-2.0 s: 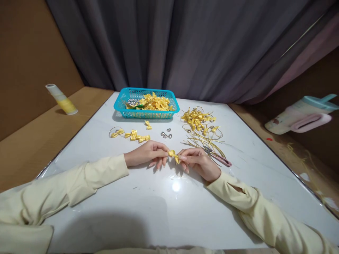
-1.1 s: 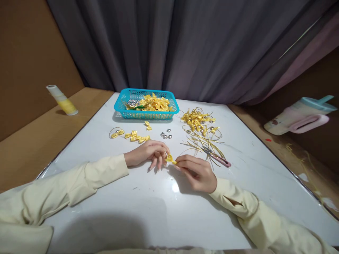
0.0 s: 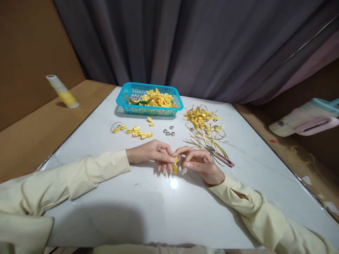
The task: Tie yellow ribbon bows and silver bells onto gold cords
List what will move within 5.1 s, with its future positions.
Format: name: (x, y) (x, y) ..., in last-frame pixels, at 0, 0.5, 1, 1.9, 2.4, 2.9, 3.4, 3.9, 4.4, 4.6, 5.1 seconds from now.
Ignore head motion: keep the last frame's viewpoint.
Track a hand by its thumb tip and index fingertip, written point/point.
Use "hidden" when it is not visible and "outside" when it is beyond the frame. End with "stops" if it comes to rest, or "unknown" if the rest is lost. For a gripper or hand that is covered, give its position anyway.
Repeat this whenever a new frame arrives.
yellow ribbon bow: (175, 165) (174, 166) (175, 169) (173, 167) (161, 151) (151, 145) stops
yellow ribbon bow: (150, 121) (150, 121) (150, 121) (150, 121) (150, 121) (151, 122) (180, 149) (179, 155) (179, 153) (180, 152) (181, 150)
left hand: (176, 161)/(171, 162) (175, 164)/(171, 164) (179, 166)/(174, 166) (177, 163)/(176, 163) (163, 158)/(158, 157) (147, 122)/(151, 121) (173, 148)/(175, 150) (172, 161)/(166, 154) (179, 155)/(173, 164) (178, 153)/(175, 161) (177, 153)/(178, 160)
right hand: (186, 164)/(187, 169) (186, 163)/(187, 167) (187, 166)/(188, 170) (188, 170)/(187, 173) (187, 165)/(187, 168) (187, 162)/(188, 168) (192, 150)/(191, 153) (189, 159)/(188, 162) (188, 161)/(184, 163) (188, 160)/(184, 162) (189, 158)/(186, 160)

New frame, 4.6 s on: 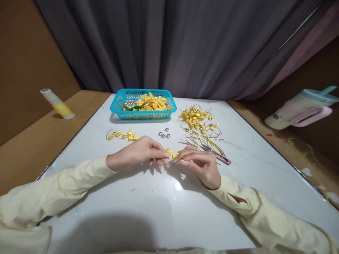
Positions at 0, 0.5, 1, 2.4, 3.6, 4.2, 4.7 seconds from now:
yellow ribbon bow: (172, 154) (173, 152) (171, 155) (172, 152) (171, 163) (175, 160) (174, 159)
left hand: (171, 155)/(169, 164) (170, 155)/(172, 162) (165, 156)/(168, 160) (173, 155)/(174, 156) (174, 161)/(174, 167) (174, 165)/(173, 166) (172, 164)/(172, 165)
right hand: (181, 162)/(177, 164) (182, 160)/(179, 162) (183, 157)/(182, 161) (182, 154)/(185, 157) (184, 155)/(183, 159) (191, 153)/(188, 157) (186, 159)/(181, 165)

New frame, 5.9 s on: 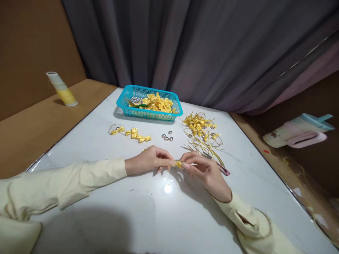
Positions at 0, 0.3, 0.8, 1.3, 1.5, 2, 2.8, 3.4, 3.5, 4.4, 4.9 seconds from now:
yellow ribbon bow: (179, 164) (177, 167) (179, 176) (177, 166) (176, 163) (177, 161) stops
gold cord: hidden hidden (182, 158) (184, 155) stops
left hand: (176, 164)/(175, 168) (176, 165)/(173, 169) (175, 174)/(174, 178) (174, 165)/(173, 168) (174, 162)/(173, 165) (173, 161)/(172, 163) (174, 159)/(171, 163) (172, 160)/(165, 161) (172, 160)/(165, 161) (172, 161)/(166, 162) (173, 160)/(168, 163)
right hand: (184, 164)/(183, 170) (180, 165)/(180, 172) (181, 170)/(187, 178) (189, 164)/(186, 170) (184, 169)/(182, 177) (183, 171)/(183, 180) (179, 169)/(180, 180) (180, 169)/(179, 178) (180, 169)/(179, 177) (181, 169)/(177, 174) (179, 168)/(177, 172)

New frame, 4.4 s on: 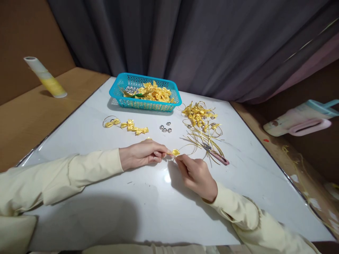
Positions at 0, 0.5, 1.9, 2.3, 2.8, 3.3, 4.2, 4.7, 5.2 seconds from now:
yellow ribbon bow: (175, 152) (174, 151) (177, 155) (178, 149) (178, 150) (177, 148) (176, 148) (179, 134) (172, 145)
gold cord: (185, 146) (185, 145) (186, 145) (187, 145) (187, 145) (187, 144) (186, 145) (176, 151) hidden
left hand: (170, 153)/(164, 154) (171, 151)/(166, 155) (173, 157)/(173, 162) (174, 151)/(174, 158) (174, 153)/(173, 159) (171, 151)/(173, 156) (173, 150)/(172, 157) (173, 138)/(173, 140) (177, 149)/(183, 147)
right hand: (180, 161)/(176, 165) (178, 159)/(176, 163) (179, 164)/(179, 173) (178, 158)/(178, 162) (178, 160)/(183, 172) (176, 157)/(177, 164) (176, 155)/(177, 163) (181, 140)/(182, 130) (177, 144)/(177, 138)

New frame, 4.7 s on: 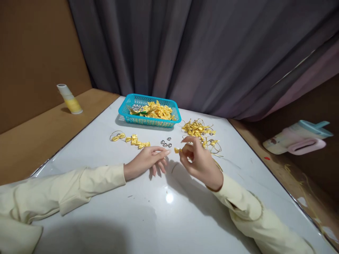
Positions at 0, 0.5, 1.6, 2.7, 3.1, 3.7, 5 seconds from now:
yellow ribbon bow: (177, 150) (171, 160) (176, 171) (176, 170) (176, 174) (176, 172) (173, 171)
gold cord: (174, 166) hidden hidden (188, 161) (188, 161) (186, 162) (176, 158)
left hand: (173, 153)/(173, 155) (175, 164)/(181, 162) (177, 167)/(177, 172) (176, 167)/(175, 174) (178, 169)/(174, 174) (176, 168)/(173, 172) (174, 167)/(170, 171)
right hand: (180, 156)/(180, 147) (176, 159)/(176, 153) (172, 159)/(172, 150) (192, 137)/(194, 132) (194, 136)/(194, 134) (183, 151)/(175, 139) (171, 145)/(168, 140)

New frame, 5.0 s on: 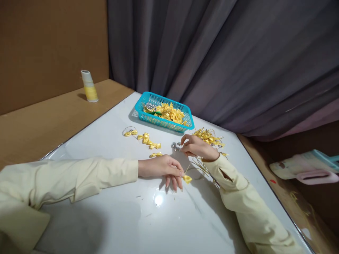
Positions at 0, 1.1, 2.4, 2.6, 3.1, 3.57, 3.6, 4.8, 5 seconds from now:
yellow ribbon bow: (187, 179) (185, 181) (185, 175) (185, 169) (185, 158) (187, 157) (187, 157) (186, 159) (187, 160)
gold cord: (192, 167) (193, 168) (197, 170) (198, 170) (195, 171) (188, 168) stops
silver bell: (175, 148) (175, 148) (231, 163) (222, 165) (200, 170) (182, 173) stops
left hand: (190, 175)/(183, 178) (182, 179)/(180, 184) (176, 175)/(183, 175) (179, 169)/(182, 171) (184, 157)/(184, 159) (184, 158)/(184, 162) stops
right hand: (184, 151)/(181, 145) (175, 153)/(174, 147) (225, 159)/(226, 165) (227, 156)/(225, 160) (213, 166)/(209, 170) (193, 169)/(190, 172) (193, 169)/(190, 173) (192, 169)/(191, 172) (189, 168)/(193, 176)

